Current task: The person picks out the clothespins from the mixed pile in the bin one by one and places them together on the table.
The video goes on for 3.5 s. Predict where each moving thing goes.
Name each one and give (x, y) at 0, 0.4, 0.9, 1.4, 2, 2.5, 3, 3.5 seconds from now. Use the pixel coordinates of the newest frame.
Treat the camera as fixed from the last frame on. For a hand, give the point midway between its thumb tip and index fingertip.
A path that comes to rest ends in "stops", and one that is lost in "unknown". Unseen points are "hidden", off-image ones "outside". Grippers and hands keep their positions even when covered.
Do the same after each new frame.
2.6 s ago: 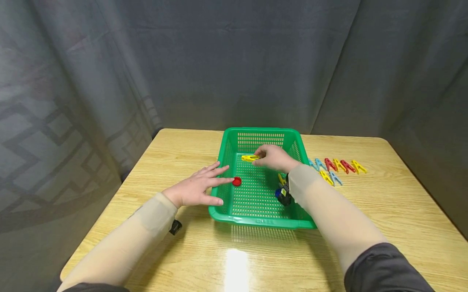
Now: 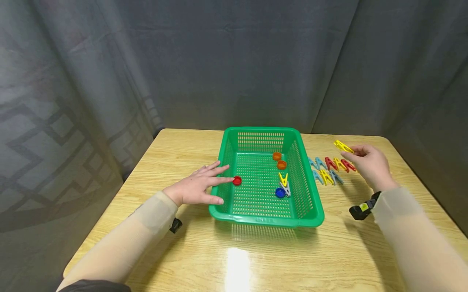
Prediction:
yellow clothespin: (344, 147) (353, 158) (349, 174) (348, 177) (346, 177) (347, 177) (347, 177) hidden
right hand: (352, 152) (360, 162) (358, 179) (356, 182) (360, 179) (353, 166) (342, 145) unknown

